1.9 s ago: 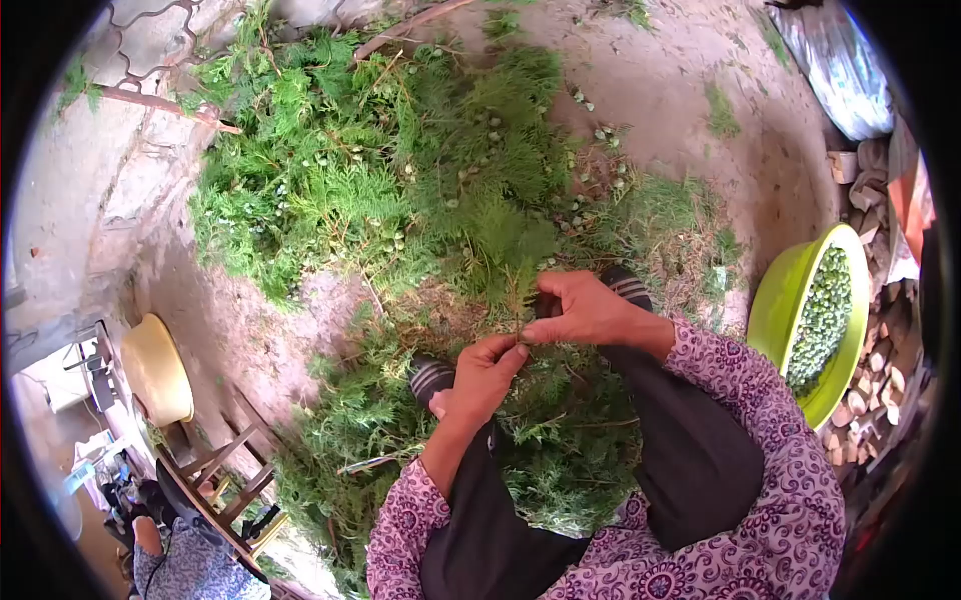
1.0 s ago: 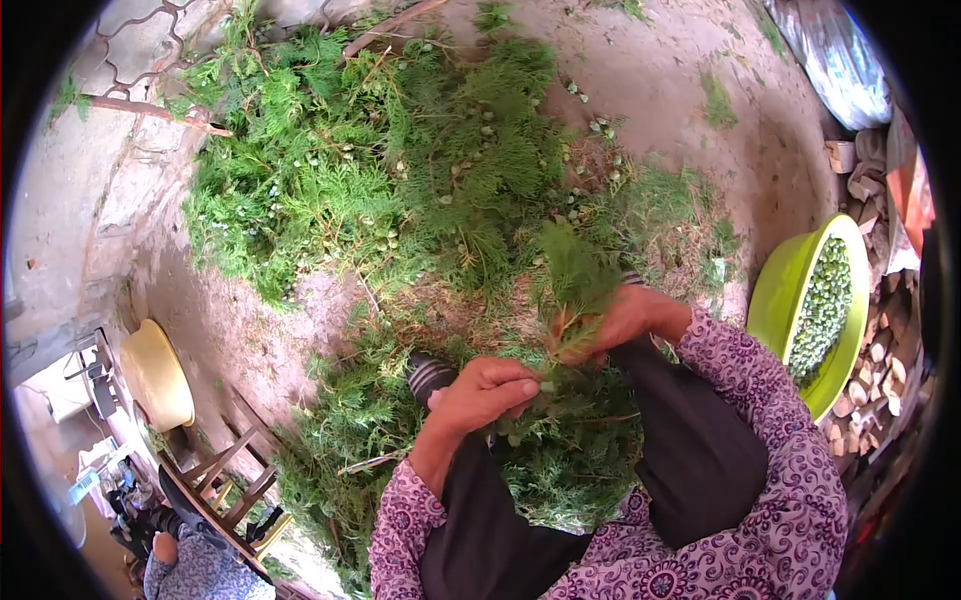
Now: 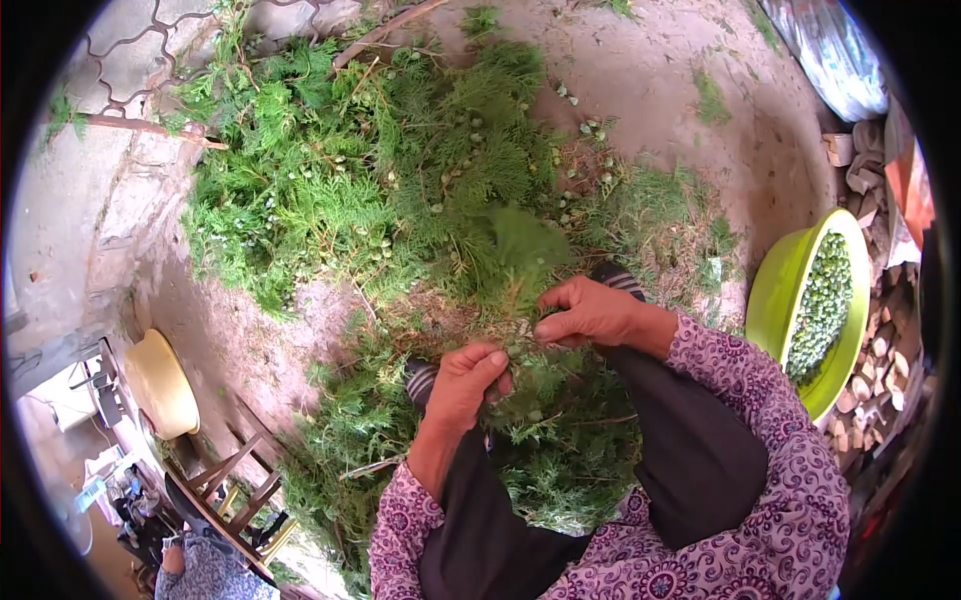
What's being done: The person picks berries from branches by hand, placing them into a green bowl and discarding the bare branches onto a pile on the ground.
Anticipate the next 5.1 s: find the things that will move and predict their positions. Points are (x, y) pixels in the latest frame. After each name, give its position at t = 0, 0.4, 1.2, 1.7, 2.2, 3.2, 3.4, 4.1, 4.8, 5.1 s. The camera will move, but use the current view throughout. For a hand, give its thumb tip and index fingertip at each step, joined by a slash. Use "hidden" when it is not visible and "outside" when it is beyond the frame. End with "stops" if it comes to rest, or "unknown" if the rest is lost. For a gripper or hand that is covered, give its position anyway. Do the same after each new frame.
green cypress sprig: (517, 277) (468, 276) (481, 268) (457, 271) (443, 280) (416, 285) (415, 284) (414, 276) (416, 281) (437, 286)
handful of green berries: hidden (557, 297) hidden hidden hidden (545, 317) hidden hidden hidden hidden
left hand: (500, 352)/(506, 360) (480, 340)/(490, 345) (496, 346)/(504, 347) (451, 330)/(457, 331) (468, 334)/(473, 332) (434, 332)/(443, 335) (434, 331)/(439, 336) (442, 330)/(446, 331) (452, 330)/(459, 327) (473, 340)/(479, 346)
right hand: (538, 332)/(546, 335) (566, 296)/(549, 288) (521, 326)/(524, 332) (551, 326)/(536, 325) (520, 340)/(500, 328) (546, 318)/(526, 316) (528, 345)/(510, 340) (513, 325)/(502, 319) (530, 320)/(520, 305) (554, 341)/(543, 325)

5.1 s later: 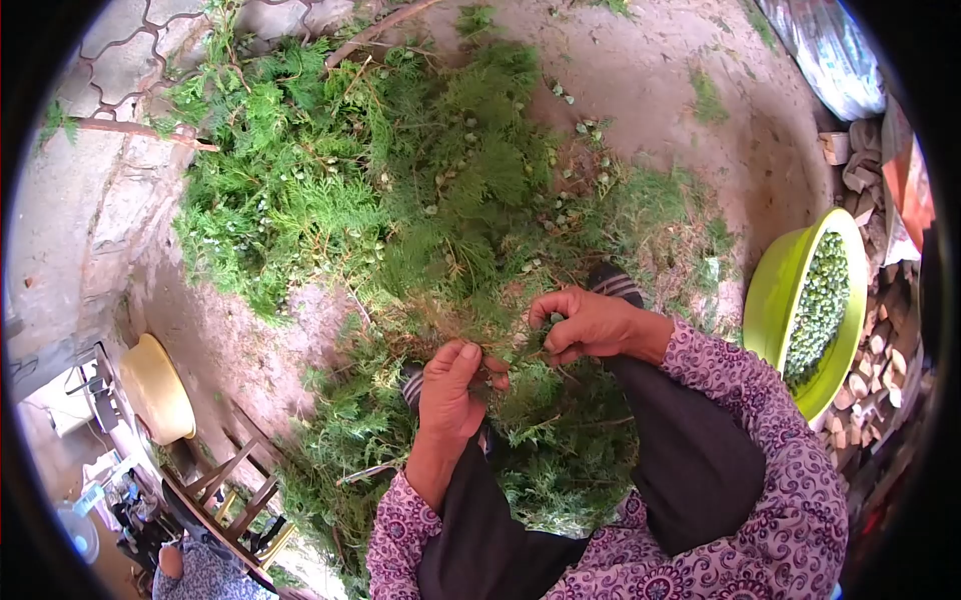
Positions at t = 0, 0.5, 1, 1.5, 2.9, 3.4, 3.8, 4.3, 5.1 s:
green cypress sprig: (432, 291) (388, 311) (373, 315) (301, 348) hidden hidden hidden hidden hidden
leafy cypress branch with berries: hidden hidden hidden (554, 232) (561, 235) (540, 218) (465, 261) (369, 543) outside
left hand: (470, 346)/(476, 352) (443, 346)/(448, 339) (423, 356)/(427, 349) (337, 386)/(341, 380) (381, 407)/(370, 397) (412, 393)/(409, 383) (505, 322)/(498, 306) (439, 586)/(433, 583) outside
right hand: (553, 345)/(541, 330) (546, 324)/(539, 320) (822, 271)/(825, 270) (681, 232)/(684, 218) (605, 244)/(611, 232) (586, 273)/(599, 276) (540, 312)/(556, 301) outside (703, 585)/(696, 569)

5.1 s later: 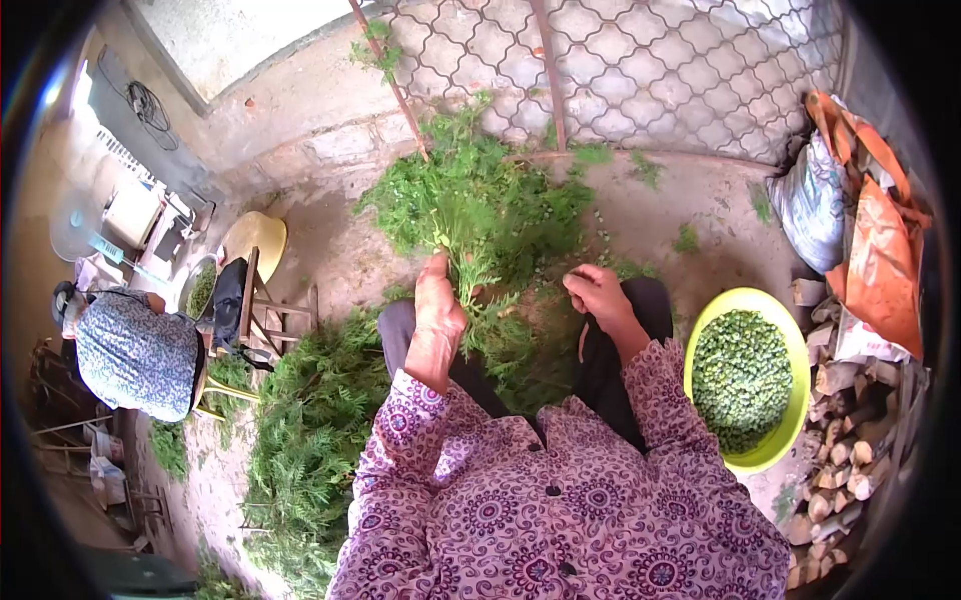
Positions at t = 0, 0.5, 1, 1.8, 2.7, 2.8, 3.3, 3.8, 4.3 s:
leafy cypress branch with berries: (468, 255) (515, 259) (497, 263) (498, 262) (499, 265) (498, 264) (506, 255) (523, 260) (538, 266)
left hand: (438, 250)/(451, 248) (516, 298)/(512, 291) (502, 298)/(502, 288) (519, 304)/(516, 298) (515, 302)/(513, 297) (514, 300)/(513, 296) (514, 298)/(512, 310) (516, 303)/(520, 312) (513, 301)/(515, 304)
right hand: (568, 279)/(567, 283) (560, 277)/(558, 285) (507, 288)/(509, 293) (520, 292)/(526, 286) (528, 282)/(525, 284) (532, 278)/(532, 279) (520, 285)/(518, 280) (518, 293)/(525, 292) (527, 287)/(529, 287)

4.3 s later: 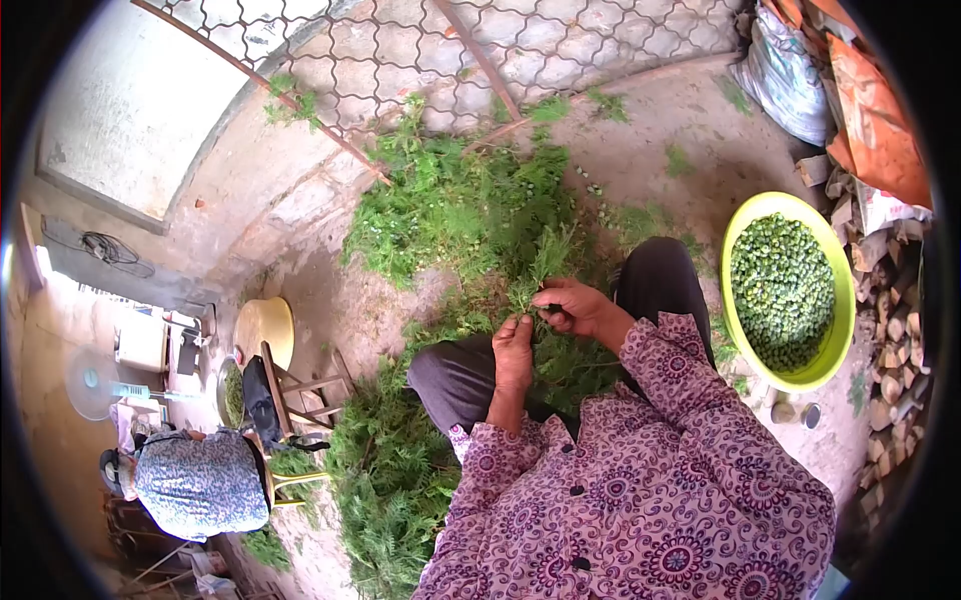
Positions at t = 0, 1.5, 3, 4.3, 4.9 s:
leafy cypress branch with berries: (541, 270) (511, 298) (310, 397) hidden hidden
left hand: (528, 318)/(533, 320) (509, 336)/(522, 342) (321, 437)/(322, 433) (425, 485)/(402, 476) (421, 485)/(400, 477)
right hand: (537, 300)/(540, 299) (538, 307)/(538, 316) (738, 287)/(742, 279) (730, 281)/(734, 271) (728, 302)/(733, 294)

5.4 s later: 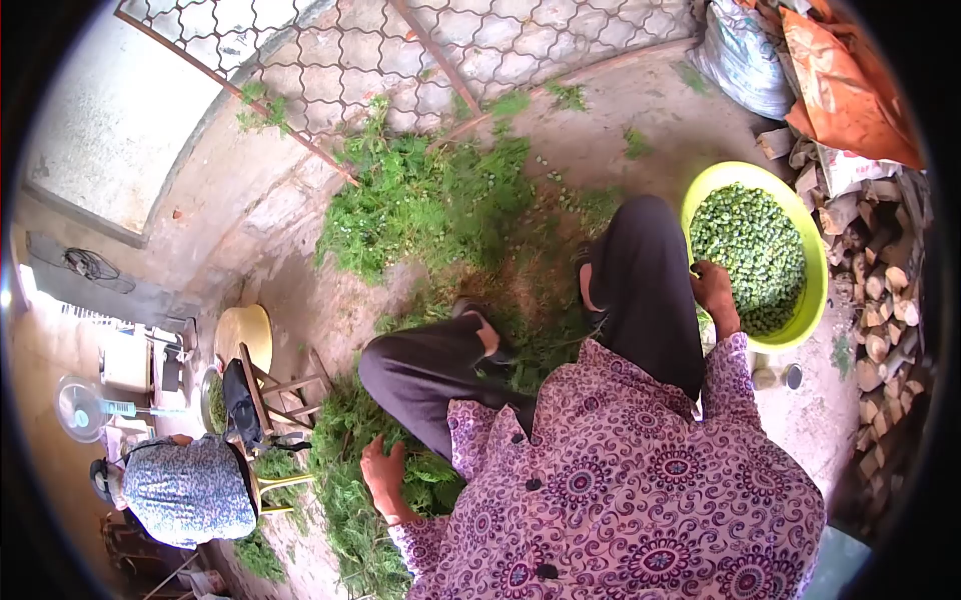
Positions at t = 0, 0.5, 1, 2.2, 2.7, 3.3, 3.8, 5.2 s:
left hand: (398, 445)/(380, 437) (413, 451)/(397, 446) (411, 261)/(419, 262) (475, 294)/(482, 300) stops
right hand: (687, 274)/(693, 268) (670, 258)/(678, 247) (601, 198)/(606, 191) (577, 214)/(577, 217) (573, 211)/(578, 206) (575, 211)/(580, 209) (570, 212)/(577, 205) (557, 219)/(563, 215)

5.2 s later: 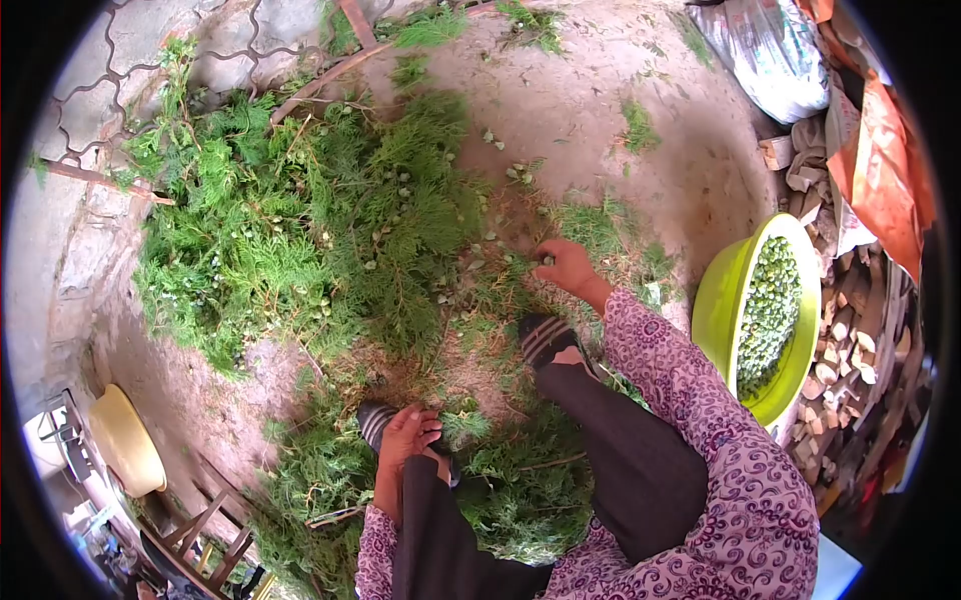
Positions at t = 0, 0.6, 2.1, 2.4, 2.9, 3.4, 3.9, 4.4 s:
right hand: (535, 266)/(541, 255) (537, 205)/(542, 198) (503, 161)/(478, 134) (515, 172)/(505, 156) (536, 177)/(537, 162) (538, 171)/(535, 171) (529, 193)/(530, 193) (532, 205)/(529, 200)

